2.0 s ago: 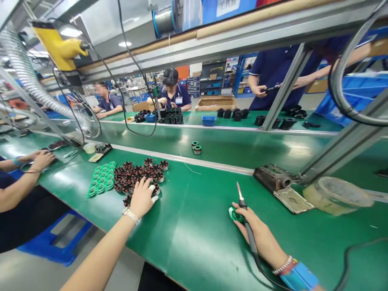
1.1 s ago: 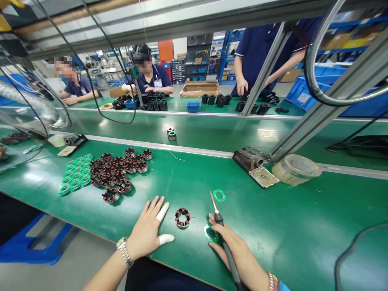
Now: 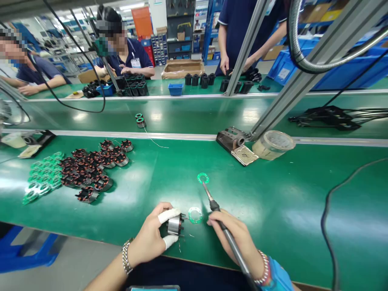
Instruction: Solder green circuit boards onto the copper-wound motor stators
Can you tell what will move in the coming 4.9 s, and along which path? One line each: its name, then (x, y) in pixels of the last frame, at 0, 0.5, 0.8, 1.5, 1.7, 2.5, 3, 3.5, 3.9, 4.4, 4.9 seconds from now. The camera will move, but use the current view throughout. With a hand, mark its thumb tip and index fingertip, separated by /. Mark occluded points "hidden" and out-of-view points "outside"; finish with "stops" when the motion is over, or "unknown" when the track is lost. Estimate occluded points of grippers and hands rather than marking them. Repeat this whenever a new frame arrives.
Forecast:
soldering iron: (229, 237) (240, 237) (237, 237) (237, 239) (239, 238) (229, 232) (225, 221) (220, 218) (204, 222) (203, 219) (205, 222)
copper-wound motor stator: (175, 225) (176, 220) (176, 219) (175, 220) (175, 220) (180, 218) (185, 216) (186, 216) (182, 219) stops
green ring circuit board: (195, 215) (195, 215) (195, 215) (195, 215) (195, 215) (205, 221) (201, 214) (203, 210) (188, 219) stops
left hand: (174, 232)/(182, 211) (173, 228)/(181, 210) (174, 228)/(181, 210) (174, 228)/(181, 210) (173, 229)/(181, 210) (182, 233)/(181, 206) (190, 233)/(189, 202) (190, 230)/(187, 205) (186, 228)/(187, 204) (188, 227)/(188, 203) (190, 229)/(188, 203)
right hand: (212, 221)/(207, 220) (221, 227)/(213, 225) (218, 227)/(210, 226) (217, 228)/(210, 229) (219, 228)/(211, 227) (214, 221)/(208, 215) (204, 221)/(207, 204) (200, 215)/(200, 200) (183, 230)/(183, 204) (182, 228)/(185, 206) (184, 227)/(184, 208)

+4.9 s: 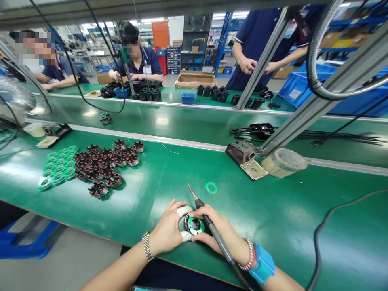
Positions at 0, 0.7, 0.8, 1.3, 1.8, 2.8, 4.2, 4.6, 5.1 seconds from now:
soldering iron: (214, 232) (211, 231) (218, 233) (227, 246) (223, 245) (213, 237) (237, 250) (215, 235) (214, 242)
left hand: (196, 237)/(195, 210) (197, 242)/(194, 208) (198, 249)/(193, 205) (197, 233)/(193, 213) (199, 234)/(195, 214) (193, 217)/(189, 216) (192, 216)/(186, 219) (185, 219)/(185, 218) (193, 224)/(189, 227)
right hand: (193, 234)/(193, 215) (194, 229)/(195, 213) (198, 229)/(200, 214) (215, 235)/(211, 231) (213, 232)/(205, 224) (201, 224)/(194, 215) (222, 238)/(213, 232) (199, 229)/(194, 216) (200, 226)/(195, 223)

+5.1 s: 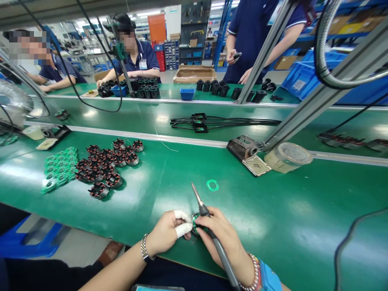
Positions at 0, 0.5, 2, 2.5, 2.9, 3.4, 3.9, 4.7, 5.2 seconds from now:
soldering iron: (217, 242) (227, 239) (246, 254) (216, 235) (218, 243) (218, 242) (219, 248) (242, 266) (241, 268)
green ring circuit board: (197, 222) (200, 224) stops
left hand: (195, 224)/(191, 226) (195, 220)/(189, 224) (194, 221)/(189, 223) (191, 219)/(189, 220) (192, 236)/(193, 233) (198, 229)/(196, 229) (198, 223)/(192, 225) (196, 220)/(189, 224) (196, 220)/(190, 224)
right hand: (202, 225)/(197, 223) (209, 223)/(204, 222) (228, 242)/(217, 237) (207, 229)/(195, 226) (202, 231)/(200, 219) (202, 229)/(201, 219) (206, 228)/(199, 222) (230, 249)/(217, 245) (228, 251)/(214, 248)

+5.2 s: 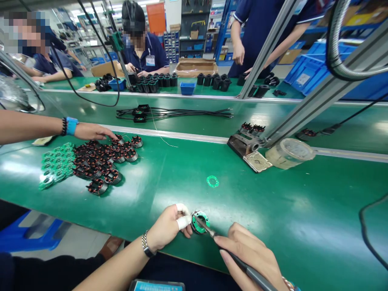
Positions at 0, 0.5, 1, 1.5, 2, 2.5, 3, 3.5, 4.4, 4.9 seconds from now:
soldering iron: (241, 264) (302, 229) (258, 223) (219, 232) (219, 235) (219, 233) (218, 231) (224, 233) (222, 227) (227, 227)
copper-wound motor stator: (199, 224) (197, 223) (199, 222) (199, 221) (198, 220) (199, 222) (197, 222) (200, 221) (199, 219) (203, 216)
left hand: (196, 216)/(189, 220) (195, 215)/(189, 221) (196, 216)/(191, 213) (190, 223)/(193, 221) (188, 222)/(190, 223) (190, 229)/(197, 219) (196, 212)/(195, 216) (192, 211)/(200, 210) (190, 227)/(197, 211) (192, 219)/(198, 214)
right hand: (227, 247)/(214, 244) (275, 206)/(266, 198) (236, 210)/(238, 197) (202, 231)/(202, 213) (201, 229)/(202, 215) (201, 228)/(202, 214) (200, 230)/(202, 213) (207, 230)/(207, 211) (204, 224)/(203, 206) (208, 222)/(207, 204)

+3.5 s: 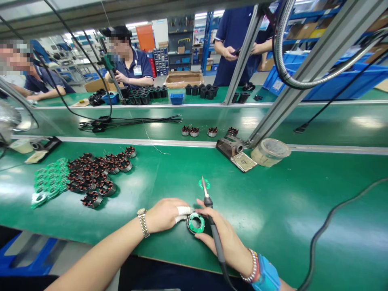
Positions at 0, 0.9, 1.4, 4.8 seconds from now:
copper-wound motor stator: (195, 225) (194, 222) (197, 219) (174, 162)
green ring circuit board: (196, 223) (195, 221) (198, 217) (174, 159)
left hand: (185, 214)/(193, 213) (184, 230)/(190, 214) (185, 222)/(191, 217) (169, 130)/(175, 126)
right hand: (200, 232)/(199, 212) (197, 226)/(195, 209) (201, 224)/(199, 206) unknown

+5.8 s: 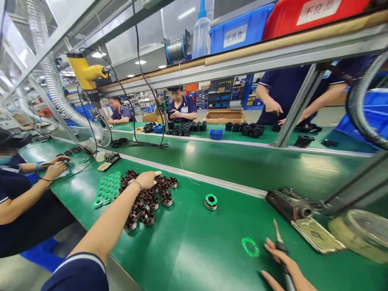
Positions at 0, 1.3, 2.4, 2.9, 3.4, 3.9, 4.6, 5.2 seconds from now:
green ring circuit board: (250, 247) outside stops
copper-wound motor stator: hidden (199, 283) outside outside stops
left hand: (159, 183)/(160, 178) outside/(206, 273) outside outside/(226, 279) outside/(230, 282) stops

